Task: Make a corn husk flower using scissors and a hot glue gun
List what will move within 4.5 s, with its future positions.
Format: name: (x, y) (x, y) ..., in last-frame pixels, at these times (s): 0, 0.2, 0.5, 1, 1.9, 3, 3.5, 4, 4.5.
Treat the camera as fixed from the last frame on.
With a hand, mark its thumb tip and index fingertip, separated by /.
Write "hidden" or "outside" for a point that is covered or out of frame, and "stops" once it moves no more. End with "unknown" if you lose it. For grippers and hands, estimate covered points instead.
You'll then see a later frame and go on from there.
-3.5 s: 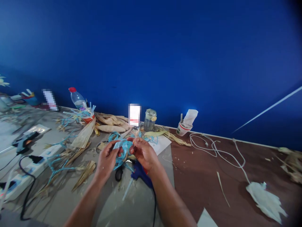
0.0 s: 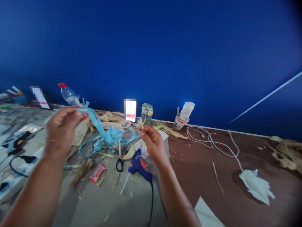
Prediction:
light blue ribbon: (109, 136) (108, 141) (105, 140) (117, 139) (112, 140) (113, 145) (104, 138) (98, 137) (98, 138)
small corn husk flower on a stem: (143, 124) (147, 122) (154, 120) (159, 118) (137, 129) (125, 134) (136, 128) (130, 132) (129, 133)
right hand: (142, 133)/(142, 136) (146, 131)/(146, 133) (152, 128)/(151, 129) (157, 126)/(156, 128) (133, 139)/(135, 140) (127, 146)/(128, 147) (134, 138)/(137, 139) (129, 138)/(130, 139) (128, 139)/(129, 140)

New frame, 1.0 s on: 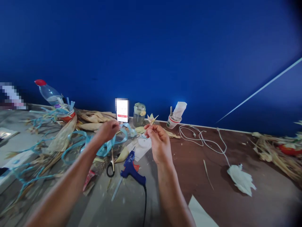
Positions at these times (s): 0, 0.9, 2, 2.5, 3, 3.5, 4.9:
light blue ribbon: (106, 144) (98, 148) (96, 156) (87, 147) (82, 145) (82, 146) (85, 146)
small corn husk flower on a stem: (151, 120) (127, 134) (114, 139) (127, 131) (121, 136) (120, 136) (119, 145)
left hand: (120, 127)/(119, 131) (100, 147)/(97, 151) (102, 157)/(105, 145) (113, 145)/(111, 147) (120, 145)/(118, 144) (121, 147)/(119, 149) (122, 149)/(121, 149)
right hand: (149, 129)/(148, 131) (123, 145)/(125, 146) (116, 153)/(118, 153) (125, 143)/(128, 143) (120, 142)/(121, 143) (119, 143)/(120, 144) (119, 144)/(119, 144)

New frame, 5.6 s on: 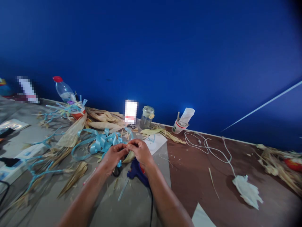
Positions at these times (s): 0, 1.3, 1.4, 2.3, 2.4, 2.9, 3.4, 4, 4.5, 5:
light blue ribbon: (102, 143) (101, 144) (101, 144) (102, 143) (101, 143) (101, 143) (101, 143) (100, 145) (99, 147) (98, 147)
blue hot glue gun: (135, 170) (135, 170) (135, 170) (135, 170) (135, 170) (135, 170) (135, 170) (135, 168) (136, 165) (150, 160)
left hand: (132, 148)/(130, 151) (133, 150)/(129, 151) (134, 151)/(130, 152) (128, 146)/(125, 146) (128, 147)/(125, 147) (129, 147)/(126, 147) (129, 146)/(125, 147) (128, 147)/(124, 146) stops
right hand: (128, 145)/(128, 144) (132, 146)/(130, 145) (130, 145)/(130, 146) (128, 149)/(127, 150) (128, 149)/(127, 151) (129, 148)/(128, 150) (128, 148)/(128, 151) (138, 165)/(138, 163) (139, 181)/(141, 168) (147, 167)/(143, 163)

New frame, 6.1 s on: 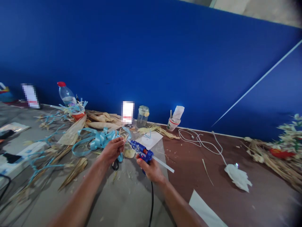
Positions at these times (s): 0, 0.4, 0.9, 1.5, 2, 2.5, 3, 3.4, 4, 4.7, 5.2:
right hand: (137, 159)/(135, 159) (137, 158)/(136, 159) (136, 159)/(137, 161) (136, 160)/(138, 164) stops

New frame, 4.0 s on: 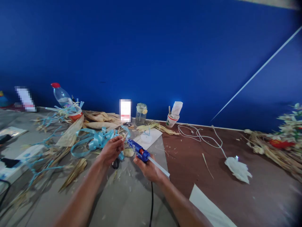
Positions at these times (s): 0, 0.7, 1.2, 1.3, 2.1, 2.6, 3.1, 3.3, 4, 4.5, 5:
right hand: (134, 158)/(138, 161) (134, 159)/(138, 162) (134, 159)/(137, 162) (135, 159)/(137, 162) (135, 159)/(138, 163) (135, 159)/(137, 162) (135, 159)/(138, 161) (134, 159)/(138, 162) (134, 159)/(138, 163) (141, 159)/(143, 154) (141, 157)/(143, 152)

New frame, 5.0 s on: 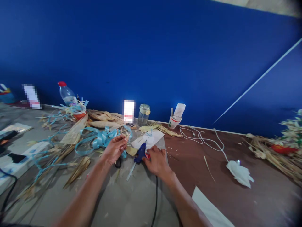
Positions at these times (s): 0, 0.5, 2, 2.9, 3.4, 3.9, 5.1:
small corn husk flower on a stem: (126, 136) (129, 138) (130, 137) (131, 139) stops
left hand: (129, 139)/(125, 140) (129, 139)/(127, 140) (131, 139)/(128, 140) (133, 140)/(132, 138) (133, 141)/(131, 139) (134, 141)/(132, 139) (134, 141)/(132, 142)
right hand: (143, 156)/(145, 153) (130, 142)/(130, 139) (132, 138)/(131, 143) (134, 140)/(133, 143) (134, 141)/(134, 143) (132, 142)/(134, 143) (133, 139)/(133, 140)

